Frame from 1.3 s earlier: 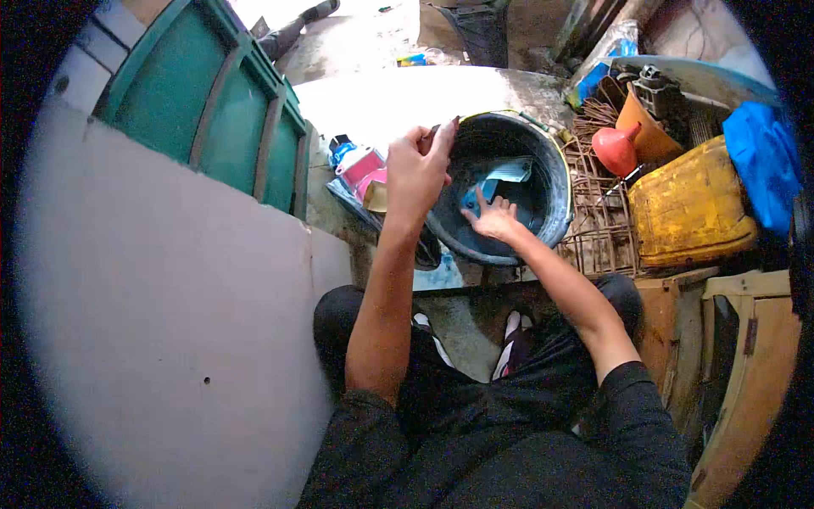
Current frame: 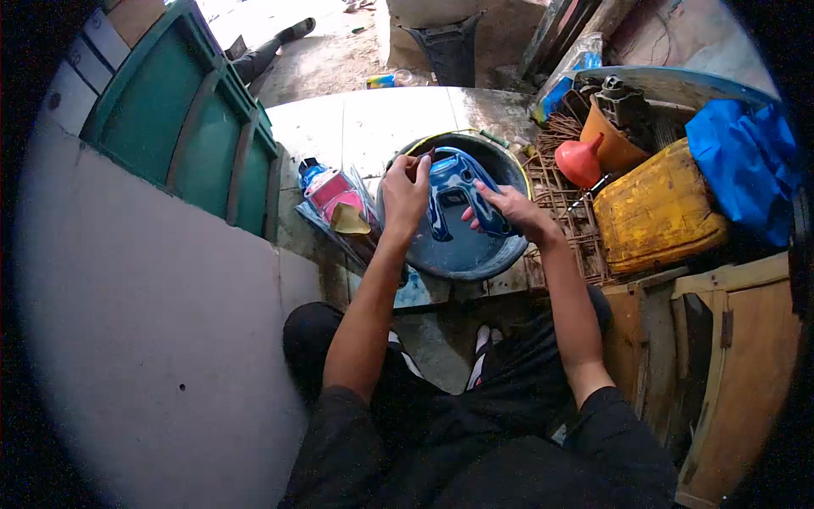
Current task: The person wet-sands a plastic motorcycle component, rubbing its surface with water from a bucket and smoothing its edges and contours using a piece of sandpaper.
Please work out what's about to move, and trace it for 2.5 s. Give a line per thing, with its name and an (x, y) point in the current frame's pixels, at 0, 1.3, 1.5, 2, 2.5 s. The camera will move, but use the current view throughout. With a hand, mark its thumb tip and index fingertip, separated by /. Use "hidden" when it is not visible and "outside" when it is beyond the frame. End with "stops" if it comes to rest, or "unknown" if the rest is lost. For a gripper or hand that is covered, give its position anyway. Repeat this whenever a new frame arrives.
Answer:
blue plastic motorcycle part: (460, 188) (444, 193) (447, 195) (454, 190) (441, 204)
left hand: (425, 158)/(416, 166) (422, 146)/(419, 147) (429, 148)/(428, 147) (450, 169)/(443, 160) (450, 177)/(374, 162)
right hand: (476, 183)/(468, 206) (460, 205)/(460, 226) (459, 204)/(457, 227) (452, 208)/(457, 227) (446, 219)/(444, 215)

